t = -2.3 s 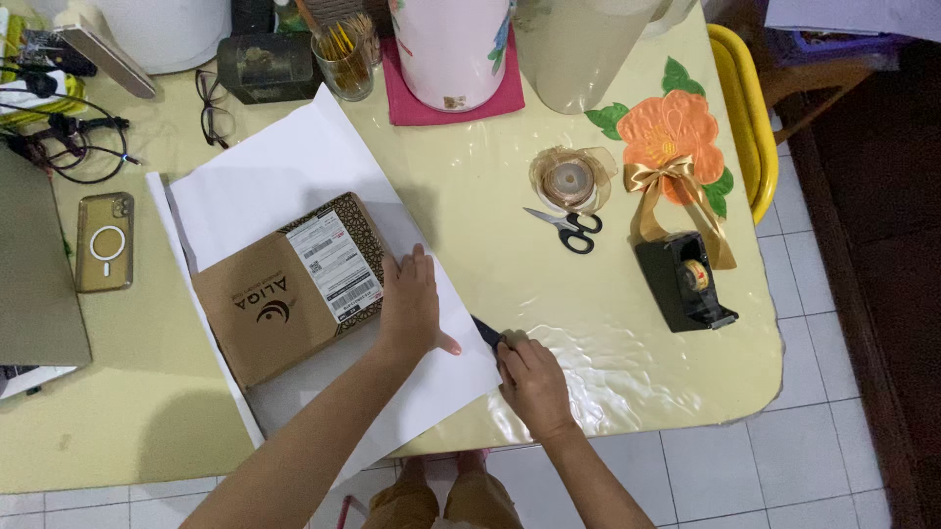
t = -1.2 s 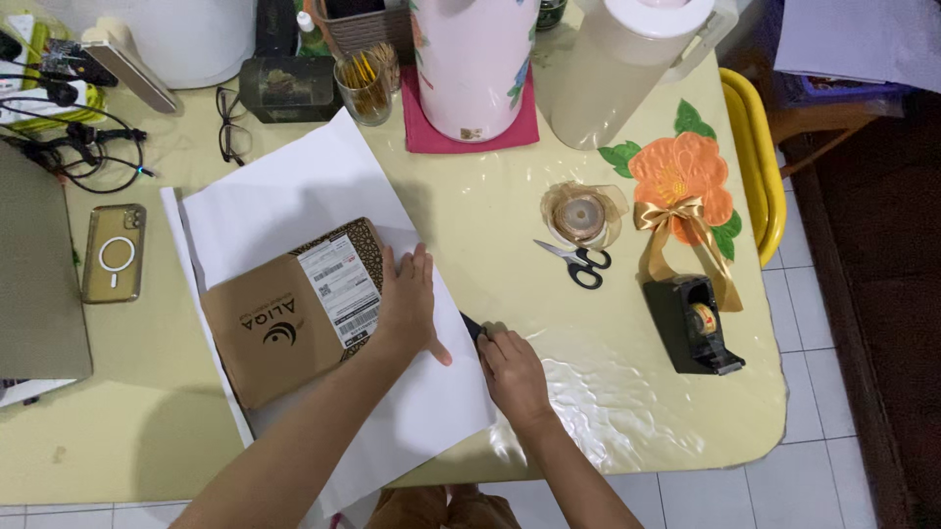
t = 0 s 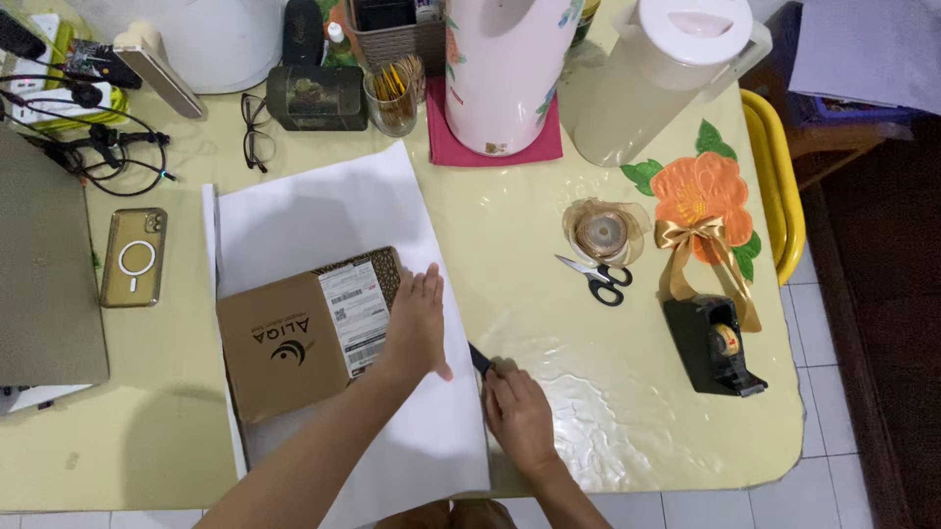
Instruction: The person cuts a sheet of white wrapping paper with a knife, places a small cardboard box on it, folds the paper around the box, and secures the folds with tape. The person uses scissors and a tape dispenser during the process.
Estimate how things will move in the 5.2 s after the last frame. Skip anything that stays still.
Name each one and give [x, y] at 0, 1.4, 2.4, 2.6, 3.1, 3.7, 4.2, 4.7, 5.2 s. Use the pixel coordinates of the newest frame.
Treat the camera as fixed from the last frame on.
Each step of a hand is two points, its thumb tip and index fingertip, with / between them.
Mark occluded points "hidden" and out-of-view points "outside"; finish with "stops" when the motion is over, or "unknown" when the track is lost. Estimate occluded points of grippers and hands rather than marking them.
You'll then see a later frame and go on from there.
knife with wooden handle: [484, 364] [468, 338] [455, 292] [461, 286] [447, 266] [441, 242] [432, 219] [427, 197] [431, 185]
roll of white wrapping paper: [335, 238] [332, 248] [329, 252] [325, 253] [315, 249] [312, 251] stops
left hand: [443, 381]/[432, 274] [418, 342]/[428, 235] [426, 321]/[425, 212] [423, 322]/[421, 213] [415, 276]/[422, 192] [407, 281]/[392, 178] stops
right hand: [490, 387]/[490, 374] [474, 359]/[476, 345] [461, 314]/[460, 302] [468, 308]/[470, 299] [453, 288]/[452, 276] [448, 265]/[448, 253] [440, 241]/[440, 229] [435, 221]/[434, 211] [439, 205]/[440, 200]

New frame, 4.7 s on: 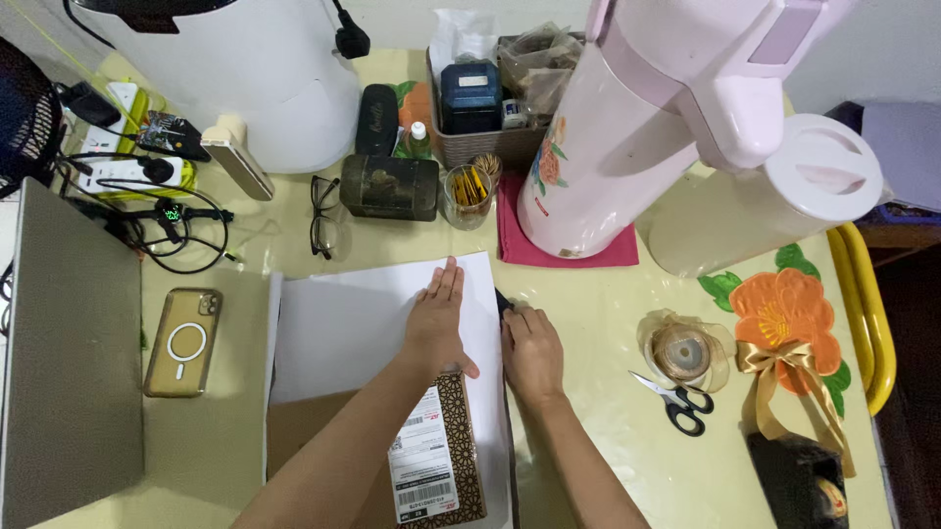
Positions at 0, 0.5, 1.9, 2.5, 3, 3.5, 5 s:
brown cardboard box with label: [397, 458] [397, 458] [374, 500] [376, 463] [392, 481] [519, 480] [564, 464]
knife with wooden handle: [506, 306] [507, 290] [591, 426] stops
roll of white wrapping paper: [368, 345] [367, 347] [372, 379] [383, 352] [387, 352] [325, 472] outside
left hand: [472, 380]/[456, 269] [473, 377]/[454, 267] [352, 510]/[342, 482] [288, 479]/[281, 467] [280, 478]/[264, 458] [236, 488]/[216, 467] outside
right hand: [509, 327]/[508, 317] [511, 307]/[512, 302] [498, 477]/[496, 450] [447, 438]/[479, 413] [472, 450]/[471, 442] [601, 479]/[582, 465] [354, 451]/[358, 438]

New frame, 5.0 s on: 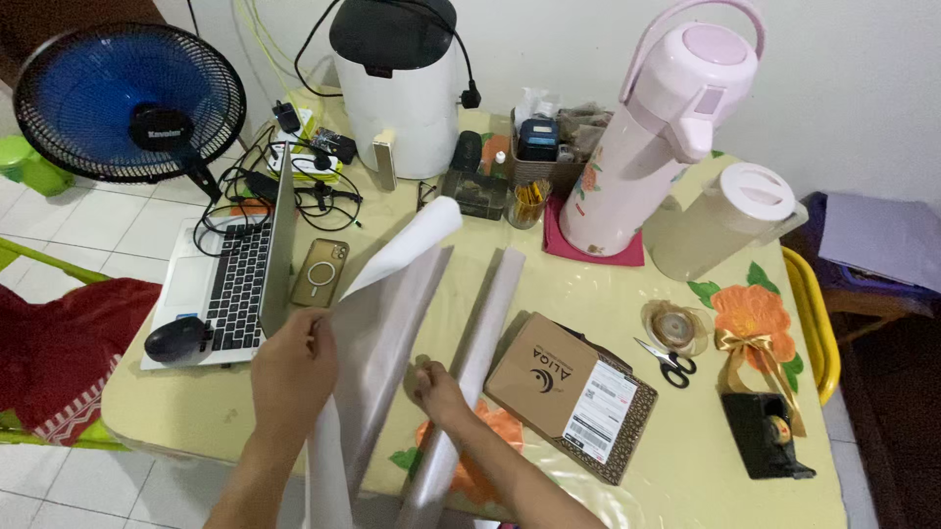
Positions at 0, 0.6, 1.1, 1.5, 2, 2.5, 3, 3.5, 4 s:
roll of white wrapping paper: [360, 353] [373, 343] [400, 349] [433, 347] [456, 351] [470, 357] [462, 345] [412, 332] [330, 304]
left hand: [324, 322]/[325, 316] [272, 335]/[280, 322] [342, 336]/[354, 335] [381, 353]/[390, 335] [407, 371]/[420, 366] [437, 391]/[446, 361] [423, 383]/[436, 353] [424, 366]/[397, 322] [325, 345]/[337, 296]
right hand: [420, 373]/[420, 370] [470, 330]/[453, 342] [426, 344]/[428, 343] [468, 315]/[485, 314] [461, 347]/[482, 328] [475, 317]/[492, 323] [460, 315]/[478, 311] [442, 325]/[417, 322] [429, 382]/[427, 379]

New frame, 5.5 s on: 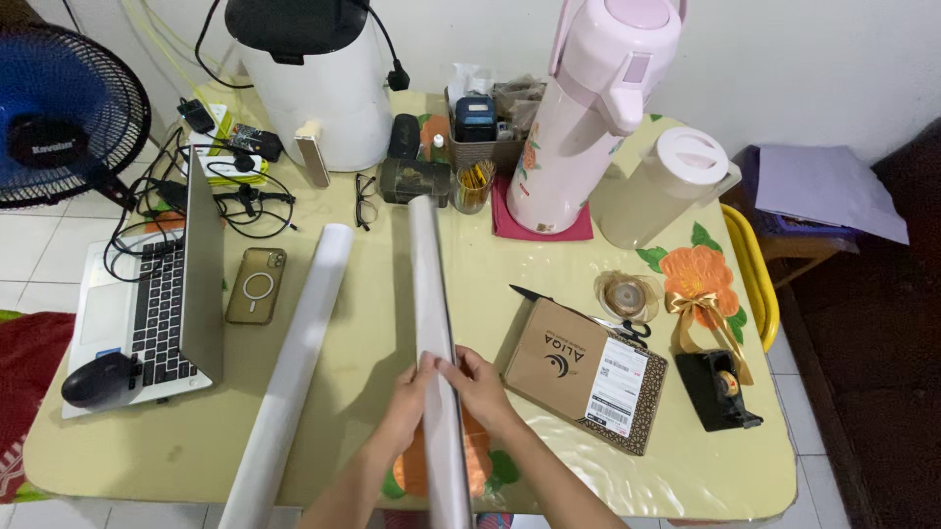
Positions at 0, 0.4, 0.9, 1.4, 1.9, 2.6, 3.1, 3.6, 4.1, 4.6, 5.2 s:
brown cardboard box with label: [585, 375] [585, 375] [585, 375] [585, 375] [564, 384] [559, 430] [584, 411] [509, 378] [492, 374] [471, 379] [456, 378]
sheet of white wrapping paper: [438, 360] [445, 367] [426, 367] [436, 351] [467, 346] [468, 349] [502, 355] [484, 370] [467, 384] stops
left hand: [425, 360]/[442, 367] [444, 390]/[460, 367] [387, 382]/[362, 348] [434, 396]/[420, 352] [492, 419]/[490, 364] [497, 412]/[500, 362] [552, 434]/[541, 381] [463, 418]/[446, 390] [394, 375]/[408, 357] [384, 382]/[385, 365] [381, 385]/[379, 378]
right hand: [445, 365]/[443, 355] [469, 355]/[464, 364] [488, 362]/[490, 371] [489, 380]/[497, 386] [614, 377]/[642, 372] [621, 444]/[612, 444] [647, 445]/[620, 422] [551, 405]/[533, 399] [508, 412]/[508, 390] [501, 425]/[518, 441] [528, 389]/[542, 404]

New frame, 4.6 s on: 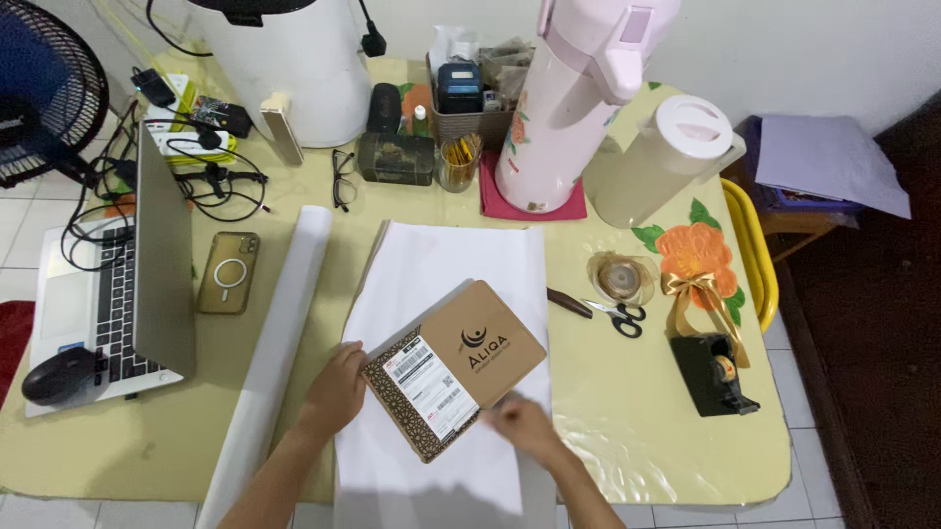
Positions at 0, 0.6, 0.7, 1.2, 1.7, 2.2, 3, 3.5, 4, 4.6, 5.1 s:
brown cardboard box with label: [453, 369] [436, 369] [435, 367] [431, 360] stops
left hand: [361, 374]/[363, 355] [358, 377]/[357, 369] [355, 364]/[348, 361] [340, 353]/[337, 363] [361, 357]/[360, 369] [357, 354]/[358, 378] [358, 356]/[357, 379] [360, 355]/[355, 360] [360, 355]/[360, 359] [359, 359]/[357, 360] [332, 437]/[357, 430]
right hand: [484, 416]/[502, 432] [513, 379]/[527, 394] [503, 398]/[520, 404] [520, 367]/[544, 359] [523, 364]/[525, 367] [523, 355]/[522, 361] [512, 354]/[520, 367] [509, 354]/[515, 358] [515, 354]/[523, 356] [515, 362]/[522, 349] [534, 456]/[498, 436]

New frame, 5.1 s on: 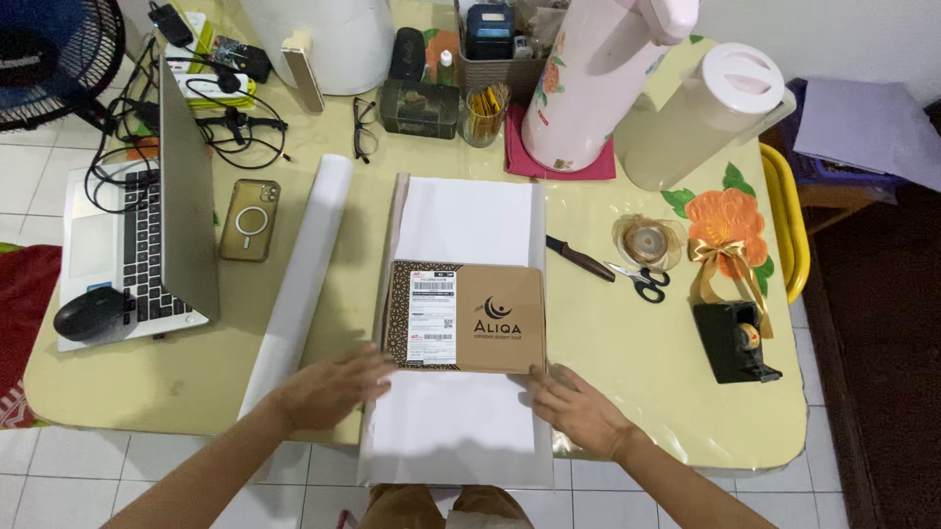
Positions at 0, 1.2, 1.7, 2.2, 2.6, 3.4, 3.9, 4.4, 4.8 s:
brown cardboard box with label: [465, 316] [465, 316] [465, 316] [465, 316] [467, 287] [471, 275] [476, 252] [477, 236] [480, 235]
sheet of white wrapping paper: [463, 329] [469, 316] [470, 316] [466, 316] [471, 320] [472, 306] [473, 276] [474, 265] [479, 262]
left hand: [364, 390]/[388, 385] [372, 373]/[372, 368] [366, 346]/[363, 358] [473, 354]/[463, 308] [454, 325]/[447, 317] [453, 308]/[443, 303] [450, 271]/[444, 267] [455, 250]/[446, 247] [458, 247]/[445, 239]
right hand: [562, 419]/[527, 397] [558, 395]/[554, 381] [565, 361]/[571, 378] [563, 360]/[574, 384] [563, 350]/[580, 351] [498, 307]/[509, 307] [496, 271]/[504, 267] [500, 251]/[511, 249] [507, 244]/[520, 240]

